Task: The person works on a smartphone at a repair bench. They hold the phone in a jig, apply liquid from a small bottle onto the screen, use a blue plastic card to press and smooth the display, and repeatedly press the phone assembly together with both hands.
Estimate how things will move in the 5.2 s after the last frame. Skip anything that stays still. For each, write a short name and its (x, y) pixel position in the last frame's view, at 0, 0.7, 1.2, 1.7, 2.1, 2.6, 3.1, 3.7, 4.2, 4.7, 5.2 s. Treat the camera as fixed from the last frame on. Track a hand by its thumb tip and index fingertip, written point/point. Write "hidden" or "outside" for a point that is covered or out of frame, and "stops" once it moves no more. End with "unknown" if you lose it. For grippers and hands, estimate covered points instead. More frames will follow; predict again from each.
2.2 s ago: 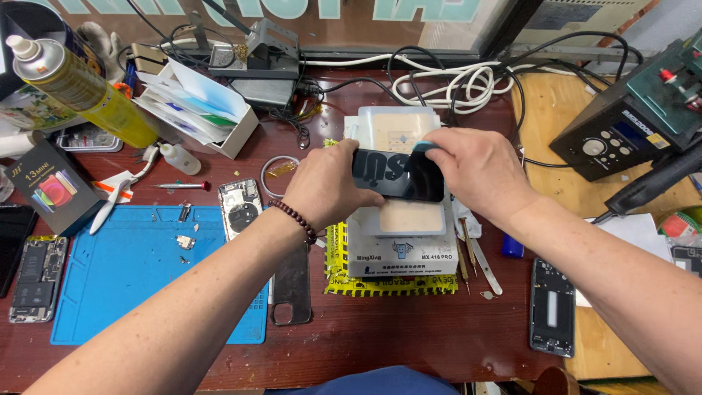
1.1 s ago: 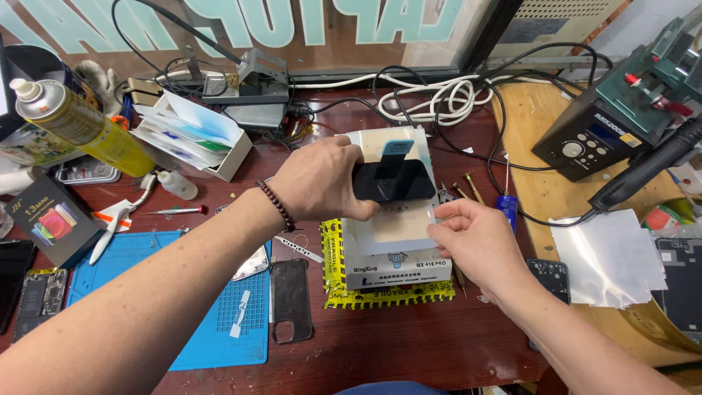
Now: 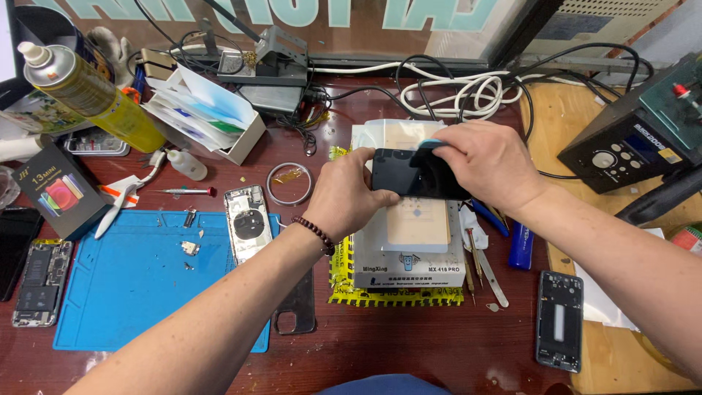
blue plastic pry card: (430, 146) (395, 136) (395, 131) (393, 127) (395, 129) (389, 135) (412, 138) (416, 126) (416, 133) (430, 135) (430, 132)
left hand: (396, 203)/(378, 163) (402, 200)/(381, 150) (403, 198)/(377, 149) (401, 195)/(372, 147) (402, 195)/(375, 146) (415, 196)/(381, 141) (410, 195)/(380, 144) (405, 198)/(393, 147) (403, 197)/(391, 148) (405, 197)/(393, 149) (402, 195)/(396, 144)
right hand: (438, 150)/(437, 142) (399, 142)/(394, 129) (400, 141)/(395, 129) (393, 135)/(390, 124) (395, 135)/(391, 124) (398, 142)/(391, 132) (422, 144)/(416, 135) (415, 135)/(411, 127) (420, 138)/(417, 128) (437, 141)/(433, 132) (433, 137)/(425, 124)

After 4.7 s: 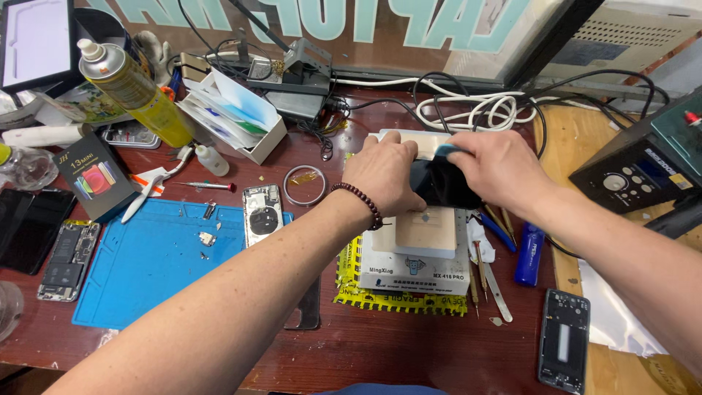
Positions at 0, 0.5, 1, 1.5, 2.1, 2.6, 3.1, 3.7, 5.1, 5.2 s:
black smartphone: (435, 182) (435, 181) (434, 183) (430, 182) (429, 184) (427, 183) (426, 181) (432, 179) (421, 185) (421, 180)
blue plastic pry card: (446, 151) (446, 148) (461, 157) (457, 145) (449, 157) (448, 157) (434, 143) (446, 139) (482, 123) (499, 118)
left hand: (418, 209)/(410, 162) (415, 207)/(413, 158) (419, 210)/(418, 165) (415, 209)/(415, 166) (412, 212)/(410, 169) (412, 211)/(411, 167) (412, 212)/(406, 161) (404, 210)/(394, 151) (425, 162)/(429, 124) (411, 133)/(429, 136)
right hand: (452, 157)/(449, 149) (449, 154)/(442, 141) (469, 163)/(464, 154) (459, 153)/(454, 150) (453, 162)/(448, 150) (455, 161)/(451, 150) (432, 151)/(428, 138) (443, 157)/(437, 132) (473, 133)/(471, 126) (486, 126)/(482, 121)

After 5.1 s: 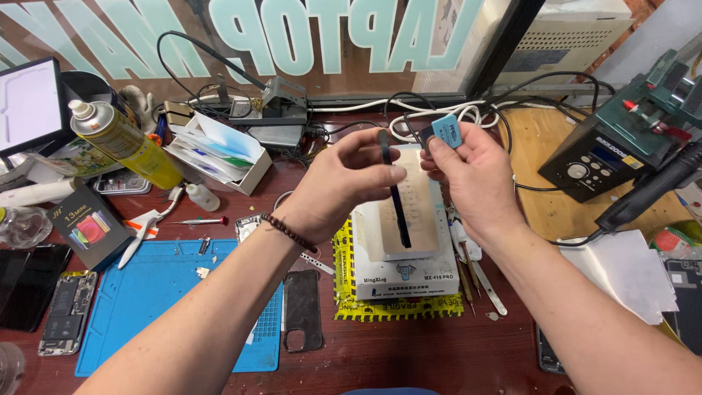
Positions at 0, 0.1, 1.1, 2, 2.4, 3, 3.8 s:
blue plastic pry card: (443, 133) (457, 127) (463, 220) (413, 163) (413, 163) (415, 165) (412, 172)
left hand: (394, 173)/(396, 139) (380, 149)/(397, 150) (411, 207)/(401, 174) (378, 232)/(361, 178) (376, 226)/(362, 190) stops
right hand: (436, 143)/(434, 137) (447, 135)/(443, 132) (456, 222)/(451, 218) (419, 165)/(411, 154) (419, 166)/(411, 154) (421, 168)/(413, 156) (419, 177)/(413, 167)

